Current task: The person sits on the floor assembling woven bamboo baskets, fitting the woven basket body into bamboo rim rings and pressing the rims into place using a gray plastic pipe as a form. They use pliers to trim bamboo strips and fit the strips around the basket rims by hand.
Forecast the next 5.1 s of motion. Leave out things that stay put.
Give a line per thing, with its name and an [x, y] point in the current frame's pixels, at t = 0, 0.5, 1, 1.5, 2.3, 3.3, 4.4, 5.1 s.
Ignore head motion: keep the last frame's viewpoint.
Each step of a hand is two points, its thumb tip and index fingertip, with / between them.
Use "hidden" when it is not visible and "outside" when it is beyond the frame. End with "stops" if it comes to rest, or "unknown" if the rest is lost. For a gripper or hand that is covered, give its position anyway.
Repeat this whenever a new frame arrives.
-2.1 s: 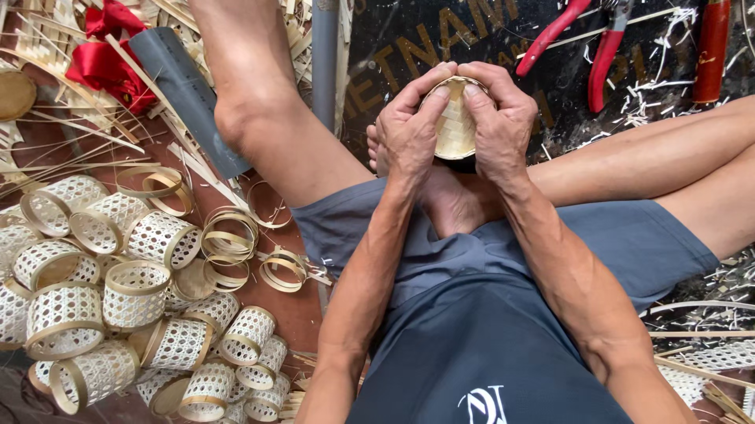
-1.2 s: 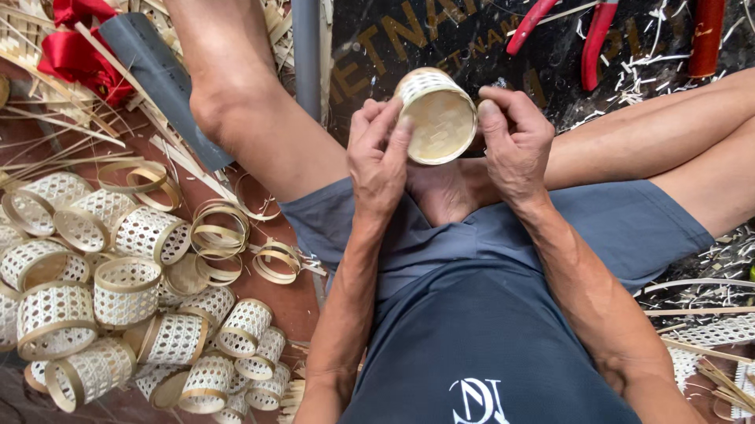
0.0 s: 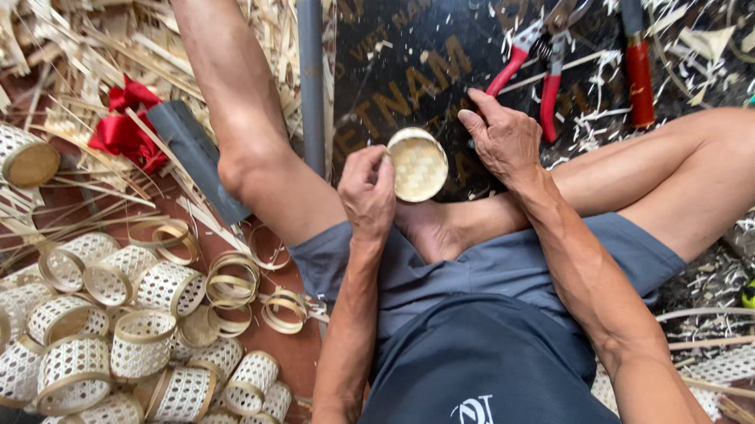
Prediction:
small woven bamboo basket: [416, 166] [445, 146] [458, 157] stops
long narrow gray plastic pipe: [311, 82] [311, 82] [306, 55] [364, 87] [451, 212] [499, 307] [447, 261] [460, 196]
thin bamboo rim strip: hidden hidden outside [693, 44] [675, 330] [489, 383] [472, 295] [441, 236]
red-handled pruning shears: [538, 59] [578, 31] [595, 58] stops
left hand: [385, 160]/[383, 149] [435, 114]/[426, 90] [314, 93]/[295, 78] [357, 116]/[375, 92] [429, 251]/[468, 224] [486, 339]/[527, 372] [399, 292]/[469, 303] [442, 233]/[420, 193]
right hand: [465, 116]/[473, 98] [539, 93]/[545, 80] outside outside/[725, 38] [644, 338]/[631, 312] [516, 216]/[493, 225] [560, 245]/[550, 259] [458, 278]/[493, 160]

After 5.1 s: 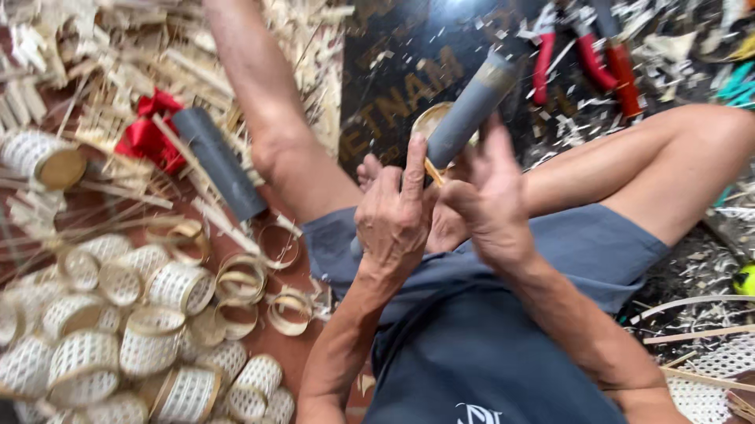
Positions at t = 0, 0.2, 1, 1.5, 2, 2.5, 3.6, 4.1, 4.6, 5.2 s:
long narrow gray plastic pipe: [448, 139] [447, 132] [448, 238] [279, 83] [325, 77] stops
thin bamboo rim strip: [433, 173] [425, 173] [435, 258] [388, 42] [440, 71] [400, 148] [366, 167] [366, 169] [364, 165] [423, 201]
black pliers: hidden hidden hidden hidden hidden hidden [473, 199] [461, 220] [451, 215] [519, 186]
left hand: [435, 183]/[413, 137] [425, 185]/[416, 141] [424, 241]/[454, 231] [296, 86]/[288, 81] [373, 113]/[381, 93] [393, 164]/[398, 155] [416, 185]/[420, 182] [408, 198]/[411, 198] [407, 191]/[407, 192] [313, 203]/[326, 205]
right hand: [447, 187]/[475, 100] [431, 181]/[451, 115] [430, 267]/[417, 240] [382, 107]/[387, 92] [402, 147]/[409, 133] [400, 158]/[377, 158] [486, 217]/[480, 213] [487, 240]/[486, 234] [473, 238]/[473, 237] [507, 221]/[507, 212]

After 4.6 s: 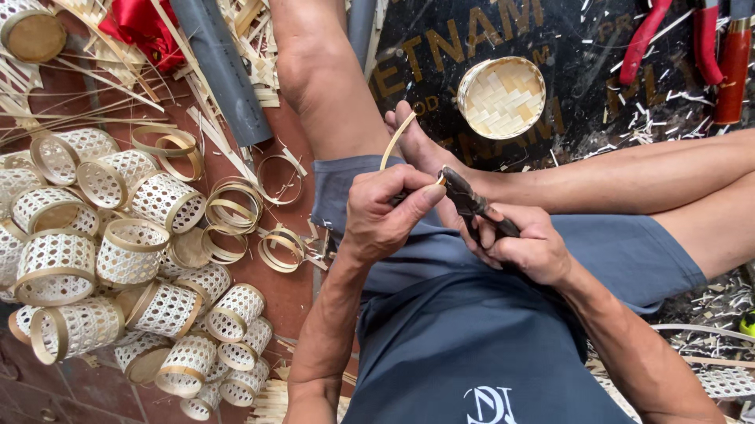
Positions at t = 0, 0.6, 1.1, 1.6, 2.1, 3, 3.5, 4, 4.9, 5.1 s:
thin bamboo rim strip: [393, 143] [453, 201] [382, 145] [375, 150] [393, 148] [366, 153] [400, 149] [424, 97] [552, 126] [518, 77]
black pliers: [471, 204] [563, 192] [552, 190] [519, 203] [501, 199] [501, 216] [538, 203] hidden hidden hidden
left hand: [438, 188]/[437, 187] [322, 183]/[337, 190] [443, 184]/[454, 163] [468, 194]/[471, 175] [462, 186]/[463, 174] [471, 211]/[462, 199] [409, 180]/[418, 161] [269, 116]/[301, 110] [481, 212]/[488, 199] [480, 177]/[494, 155]
right hand: [496, 251]/[497, 251] [538, 238]/[543, 229] [551, 217]/[547, 196] [531, 227]/[538, 231] [513, 254]/[507, 247] [512, 259]/[515, 257] [544, 218]/[551, 201] [564, 37]/outside [593, 227]/[580, 201] [541, 178]/[533, 163]

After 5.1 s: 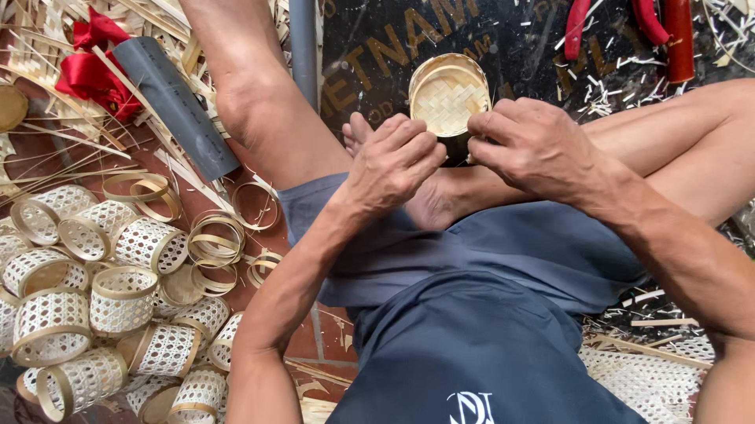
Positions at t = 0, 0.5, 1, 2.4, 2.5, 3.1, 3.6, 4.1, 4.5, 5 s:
small woven bamboo basket: [448, 95] [451, 88] [448, 86] [435, 79] [435, 78] [438, 90] [442, 95] [435, 93] [432, 91] [428, 86]
thin bamboo rim strip: [449, 67] [452, 57] [449, 57] [436, 52] [436, 50] [438, 59] [442, 63] [437, 62] [433, 61] [426, 61]
left hand: [432, 171]/[441, 148] [448, 140]/[453, 124] [447, 129]/[447, 128] [417, 129]/[421, 127] [418, 126]/[419, 124] [429, 133]/[428, 129] [432, 134]/[431, 129] [427, 133]/[427, 129] [420, 134]/[424, 125] [427, 123]/[424, 117]
right hand: [494, 162]/[482, 148] [489, 148]/[476, 129] [480, 144]/[471, 130] [454, 136]/[451, 124] [457, 131]/[453, 122] [457, 137]/[448, 127] [454, 139]/[453, 128] [448, 136]/[452, 126] [443, 130]/[461, 129] [444, 119]/[459, 125]

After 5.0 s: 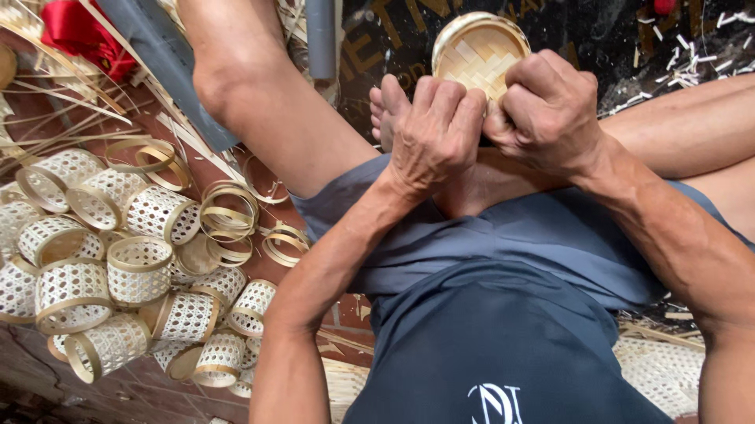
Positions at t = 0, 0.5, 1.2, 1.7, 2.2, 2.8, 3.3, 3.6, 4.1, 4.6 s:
left hand: [475, 106]/[472, 99] [472, 110]/[474, 98] [480, 109]/[485, 87] [478, 109]/[489, 91] [473, 103]/[483, 83] [466, 112]/[482, 101] [465, 112]/[478, 98] [471, 110]/[478, 100] [467, 120]/[484, 108] [456, 125]/[482, 110]
right hand: [495, 100]/[514, 109] [493, 100]/[510, 110] [489, 102]/[511, 113] [495, 112]/[509, 106] [510, 98]/[514, 81] [510, 96]/[513, 82] [505, 95]/[511, 81] [503, 91]/[512, 83] [505, 98]/[507, 85] [508, 99]/[508, 84]

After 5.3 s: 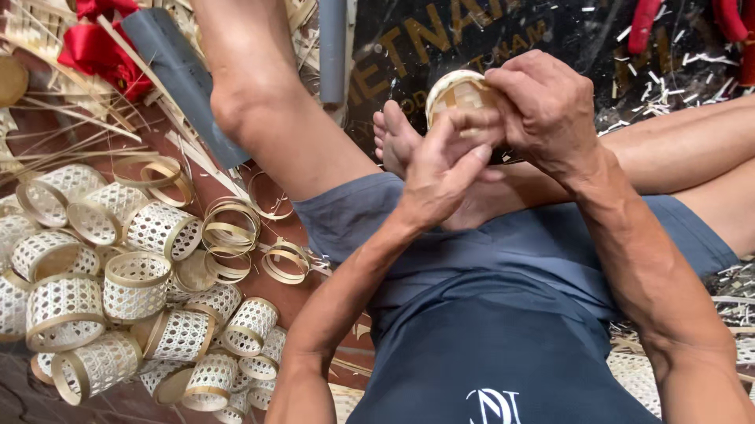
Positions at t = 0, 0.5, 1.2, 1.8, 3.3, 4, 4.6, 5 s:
small woven bamboo basket: [464, 110] [465, 131] [464, 143] [462, 136] [463, 129] [504, 89] [503, 98] [499, 98]
thin bamboo rim strip: [461, 81] [471, 98] [467, 106] [464, 94] hidden hidden hidden hidden
left hand: [479, 140]/[476, 114] [455, 100]/[460, 86] [459, 114]/[451, 108] [451, 104]/[445, 101] [439, 105]/[442, 92] [459, 105]/[450, 63] [471, 123]/[460, 81] [471, 119]/[463, 78]
right hand: [498, 93]/[496, 81] [491, 92]/[494, 96] [482, 116]/[479, 104] [478, 104]/[478, 91] [514, 83]/[502, 97] [563, 111]/[574, 77] [545, 91]/[549, 66] [537, 88]/[536, 65]

